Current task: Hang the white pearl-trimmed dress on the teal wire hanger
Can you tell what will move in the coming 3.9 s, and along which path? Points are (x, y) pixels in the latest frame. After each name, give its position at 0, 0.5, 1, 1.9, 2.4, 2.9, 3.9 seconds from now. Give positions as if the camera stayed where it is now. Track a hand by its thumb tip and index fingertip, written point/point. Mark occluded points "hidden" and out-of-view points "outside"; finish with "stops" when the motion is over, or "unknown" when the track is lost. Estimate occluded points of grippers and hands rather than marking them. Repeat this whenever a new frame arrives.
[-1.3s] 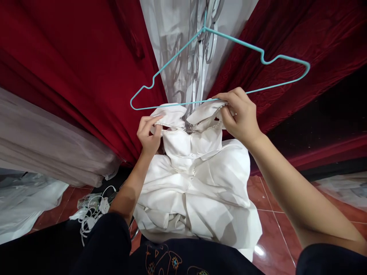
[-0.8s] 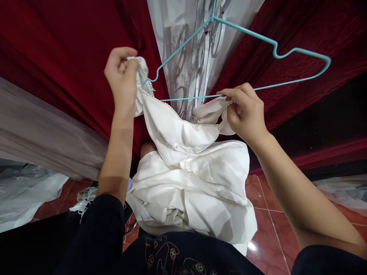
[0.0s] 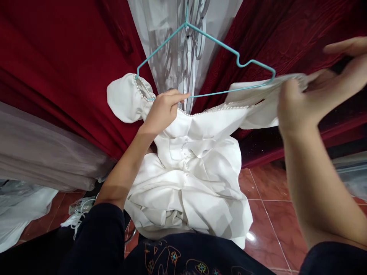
white pearl-trimmed dress: (186, 160) (187, 162) (186, 162) (187, 168) (190, 165) (189, 168) (187, 167)
teal wire hanger: (190, 65) (188, 65) (191, 66) (186, 65) (189, 64) (197, 66) (199, 67)
left hand: (176, 103)/(195, 100) (180, 104)/(195, 102) (159, 93)/(152, 80) (161, 114)/(167, 108) (172, 103)/(177, 104) (172, 104)/(178, 108) (112, 107)/(118, 110)

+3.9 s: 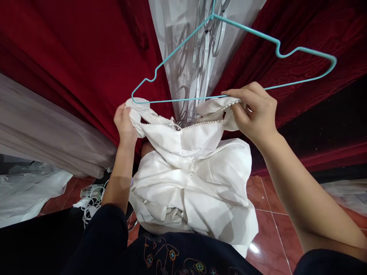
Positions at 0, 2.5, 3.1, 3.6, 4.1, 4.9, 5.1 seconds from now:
teal wire hanger: (215, 63) (203, 63) (203, 62) (203, 61) (204, 61) (204, 62) (210, 61)
left hand: (124, 101)/(129, 104) (184, 103)/(201, 96) (157, 77)/(156, 63) (131, 92)/(129, 92) (171, 102)/(184, 96) (171, 102)/(181, 100) (176, 104)/(187, 101)
right hand: (233, 103)/(220, 96) (282, 33)/(288, 1) (201, 107)/(197, 96) (208, 106)/(198, 99) (205, 111)/(197, 99) unknown

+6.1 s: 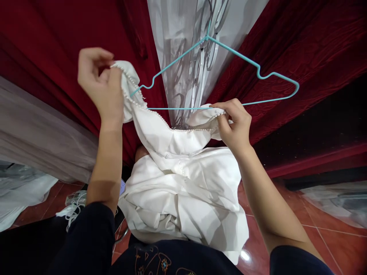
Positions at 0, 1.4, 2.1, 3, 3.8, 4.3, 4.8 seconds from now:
white pearl-trimmed dress: (182, 168) (192, 166) (190, 168) (184, 168) (189, 169) (187, 172) (184, 175)
teal wire hanger: (209, 78) (201, 75) (202, 79) (199, 77) (201, 75) (203, 76) (201, 82)
left hand: (119, 61)/(115, 63) (177, 111)/(193, 110) (181, 114)/(194, 114) (123, 83)/(121, 89) (171, 113)/(184, 109) (170, 111)/(183, 109) (178, 111)/(190, 108)
right hand: (219, 112)/(209, 110) (296, 59)/(298, 40) (201, 118)/(197, 113) (202, 117)/(193, 110) (225, 100)/(232, 80) unknown

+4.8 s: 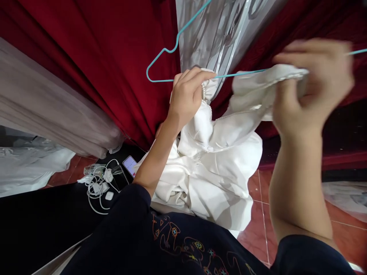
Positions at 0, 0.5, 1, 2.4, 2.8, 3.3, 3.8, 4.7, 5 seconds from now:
white pearl-trimmed dress: (197, 157) (194, 156) (190, 154) (196, 152) (199, 154) (205, 152) (206, 153) (200, 153) (198, 153)
teal wire hanger: (241, 34) (241, 35) (239, 37) (257, 26) (262, 23) (252, 20) (244, 19) (250, 22) (240, 21)
left hand: (199, 82)/(215, 78) (151, 86)/(147, 81) (158, 27)/(153, 21) unknown

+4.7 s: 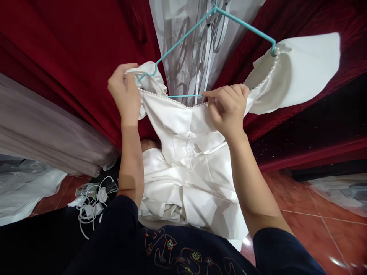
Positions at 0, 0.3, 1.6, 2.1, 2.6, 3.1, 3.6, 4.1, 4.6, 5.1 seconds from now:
teal wire hanger: (211, 58) (203, 58) (215, 58) (216, 58) (216, 59) (215, 58) (210, 57) (205, 59) (206, 60) (209, 58)
left hand: (128, 66)/(135, 69) (141, 97)/(144, 98) (184, 97)/(194, 96) (144, 110)/(145, 104) (136, 50)/(140, 52) (197, 88)/(202, 92) (189, 96)/(200, 99) (188, 97)/(197, 100) (189, 99)/(199, 99) (130, 63)/(132, 57)
right hand: (210, 102)/(201, 98) (206, 105)/(193, 99) (266, 110)/(274, 92) (228, 96)/(221, 97) (227, 97)/(220, 99) (229, 96)/(221, 95) (303, 89)/(335, 74) (284, 26)/outside (203, 102)/(200, 96) (208, 99)/(202, 97)

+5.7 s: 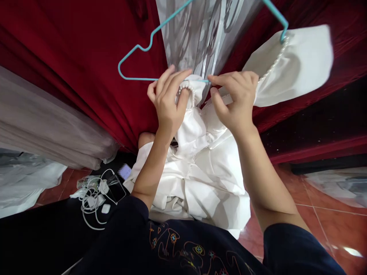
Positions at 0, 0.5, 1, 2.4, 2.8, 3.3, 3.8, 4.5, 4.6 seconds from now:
teal wire hanger: (216, 40) (210, 54) (217, 40) (224, 38) (226, 39) (228, 35) (219, 37) (217, 37) (216, 40)
left hand: (183, 89)/(191, 78) (182, 90)/(196, 85) (187, 81)/(193, 82) (106, 54)/(109, 28) (151, 41)/(160, 15) (198, 87)/(208, 89) (194, 89)/(205, 91) stops

